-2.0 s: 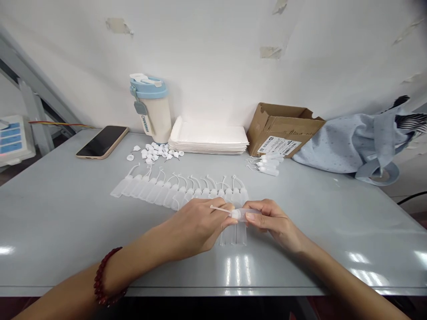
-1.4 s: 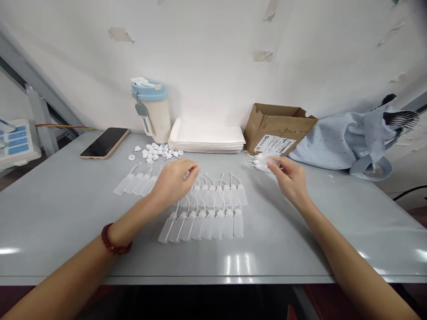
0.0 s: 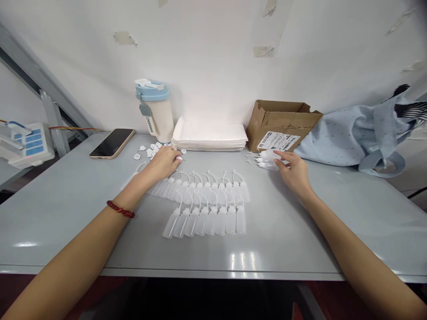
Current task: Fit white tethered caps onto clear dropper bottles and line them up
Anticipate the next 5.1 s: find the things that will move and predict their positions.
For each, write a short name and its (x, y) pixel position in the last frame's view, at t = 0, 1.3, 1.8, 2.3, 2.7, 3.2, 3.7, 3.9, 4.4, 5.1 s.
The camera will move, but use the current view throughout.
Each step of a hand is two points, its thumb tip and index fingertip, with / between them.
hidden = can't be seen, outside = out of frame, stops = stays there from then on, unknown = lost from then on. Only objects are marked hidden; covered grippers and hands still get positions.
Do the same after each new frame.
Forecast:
clear dropper bottle: (245, 192) (246, 194) (249, 185) (259, 184) (247, 191) (244, 199) (246, 201) (247, 203) (246, 204) (244, 199)
small white cap: (179, 158) (199, 166) (206, 171) (219, 179) (228, 186) (231, 194) (232, 195) (234, 197) (231, 196) (229, 193)
left hand: (180, 159)/(182, 161) (201, 168)/(199, 167) (209, 173)/(205, 173) (222, 181)/(218, 181) (229, 189)/(229, 187) (233, 194)/(234, 194) (229, 196)/(233, 196) (230, 197)/(236, 199) (235, 197)/(235, 199) (232, 194)/(233, 196)
right hand: (276, 160)/(272, 152) (248, 203)/(237, 181) (250, 193)/(245, 173) (257, 193)/(254, 171) (244, 192)/(238, 179) (243, 199)/(232, 189) (240, 202)/(239, 179) (241, 199)/(239, 179) (239, 206)/(239, 184) (243, 192)/(238, 194)

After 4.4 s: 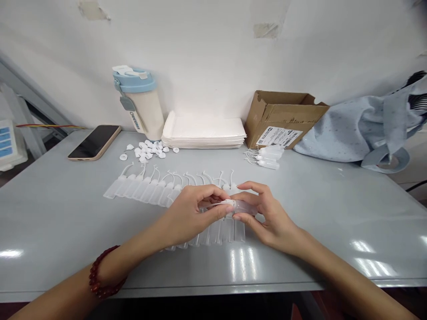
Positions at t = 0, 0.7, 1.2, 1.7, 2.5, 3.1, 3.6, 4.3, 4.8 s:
clear dropper bottle: (245, 207) (242, 202) (243, 197) (242, 201) (241, 200) (239, 198) (239, 200) (271, 155) (273, 152)
small white cap: (229, 204) (227, 201) (226, 196) (225, 199) (227, 199) (224, 197) (227, 198) (260, 153) (262, 151)
left hand: (234, 206)/(233, 207) (230, 203)/(231, 204) (230, 198)/(230, 198) (229, 197)/(229, 204) (225, 205)/(227, 206) (224, 198)/(221, 212) (224, 204)/(222, 209) (206, 179)/(208, 177) (163, 153)/(166, 153)
right hand: (237, 214)/(238, 190) (242, 199)/(236, 200) (240, 203)/(237, 193) (240, 204)/(237, 197) (241, 197)/(235, 201) (242, 199)/(237, 199) (242, 196)/(239, 206) (276, 161)/(270, 153) (276, 161)/(271, 156)

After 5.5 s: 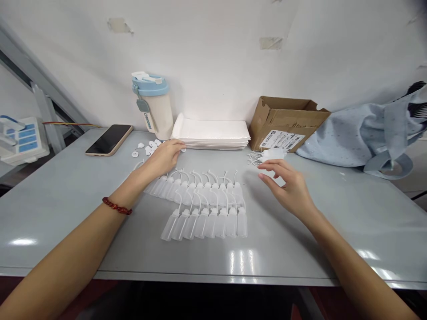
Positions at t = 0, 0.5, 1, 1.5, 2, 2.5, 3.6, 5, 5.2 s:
clear dropper bottle: (242, 222) (242, 222) (242, 222) (242, 224) (243, 224) (250, 200) (250, 205) stops
small white cap: hidden (184, 152) (183, 156) (195, 159) (198, 162) (223, 202) (237, 201) stops
left hand: (180, 150)/(189, 150) (182, 153)/(189, 153) (184, 157)/(186, 156) (196, 160)/(197, 158) (201, 164)/(202, 162) (228, 206)/(227, 201) (242, 206)/(239, 201) stops
right hand: (262, 174)/(258, 170) (255, 188)/(247, 186) (253, 199)/(248, 201) (244, 236)/(243, 214) (246, 237)/(245, 216) (258, 214)/(245, 188) (245, 206)/(243, 205) (245, 211)/(241, 201) (245, 208)/(240, 202)

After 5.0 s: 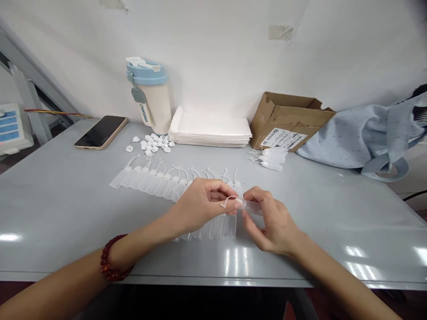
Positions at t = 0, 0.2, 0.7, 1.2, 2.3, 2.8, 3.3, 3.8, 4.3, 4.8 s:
small white cap: (239, 204) (237, 202) (236, 199) (237, 202) (234, 201) (235, 199) (234, 196) (233, 197) (234, 199) (237, 202)
left hand: (244, 207)/(240, 202) (242, 206)/(241, 203) (240, 204)/(238, 202) (239, 206)/(238, 205) (241, 201)/(237, 205) (239, 205)/(238, 205) (236, 194)/(234, 207) (237, 195)/(238, 204) (238, 197)/(235, 212) (237, 206)/(236, 211)
right hand: (245, 212)/(243, 203) (245, 209)/(241, 202) (242, 208)/(240, 207) (244, 210)/(242, 204) (242, 212)/(241, 201) (246, 200)/(243, 200) (242, 208)/(240, 197) (243, 206)/(237, 199) (246, 207)/(239, 198) (249, 208)/(246, 222)

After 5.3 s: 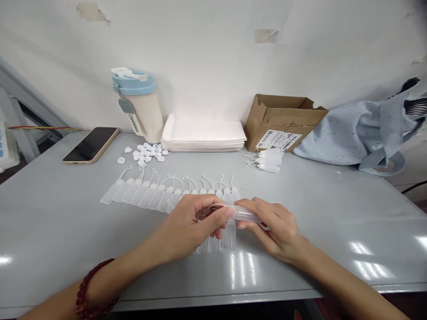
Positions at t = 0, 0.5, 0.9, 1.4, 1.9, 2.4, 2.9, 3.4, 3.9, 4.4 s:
clear dropper bottle: (246, 213) (249, 217) (248, 217) (268, 169) (276, 153) hidden hidden hidden hidden hidden
clear dropper bottle: (236, 196) (236, 196) (236, 196) (236, 196) (236, 196) (236, 196) (237, 199) (236, 198) (254, 183) (252, 185)
small white cap: (230, 211) (232, 216) (232, 216) (255, 164) (263, 151) hidden hidden hidden hidden hidden
small white cap: hidden hidden hidden hidden hidden (159, 156) (161, 162) (164, 165) (186, 166) (219, 194)
left hand: (234, 210)/(228, 229) (231, 222)/(229, 227) (230, 224)/(229, 228) (206, 181)/(208, 177) (156, 152)/(161, 150) (158, 157)/(163, 154) (162, 164)/(165, 162) (166, 166)/(166, 167) (191, 169)/(186, 167) (224, 199)/(223, 197)
right hand: (242, 221)/(234, 209) (243, 224)/(243, 232) (245, 217)/(250, 235) (266, 173)/(260, 175) (276, 150)/(272, 140) (266, 166)/(259, 162) (245, 206)/(234, 190) (238, 212)/(230, 189) (256, 197)/(251, 174) (250, 183)/(238, 179)

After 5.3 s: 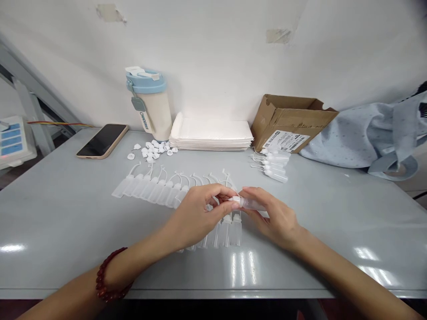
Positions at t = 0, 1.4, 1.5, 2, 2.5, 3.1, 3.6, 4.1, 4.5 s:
clear dropper bottle: (252, 204) (254, 208) (255, 209) (253, 207) (255, 213) (246, 198) stops
small white cap: (236, 200) (241, 206) (241, 205) (241, 208) (244, 214) (230, 197) (233, 198) stops
left hand: (238, 203)/(241, 204) (247, 211)/(247, 214) (247, 209)/(245, 217) (241, 212)/(249, 209) (246, 218)/(248, 227) (236, 196)/(229, 216) (235, 203)/(236, 207) (232, 199)/(237, 197) (233, 199)/(236, 194)
right hand: (246, 205)/(241, 189) (252, 212)/(241, 201) (254, 213)/(243, 202) (252, 210)/(245, 197) (255, 212)/(258, 207) (253, 202)/(243, 196) (254, 192)/(242, 200) (252, 199)/(245, 190) (251, 202)/(242, 193)

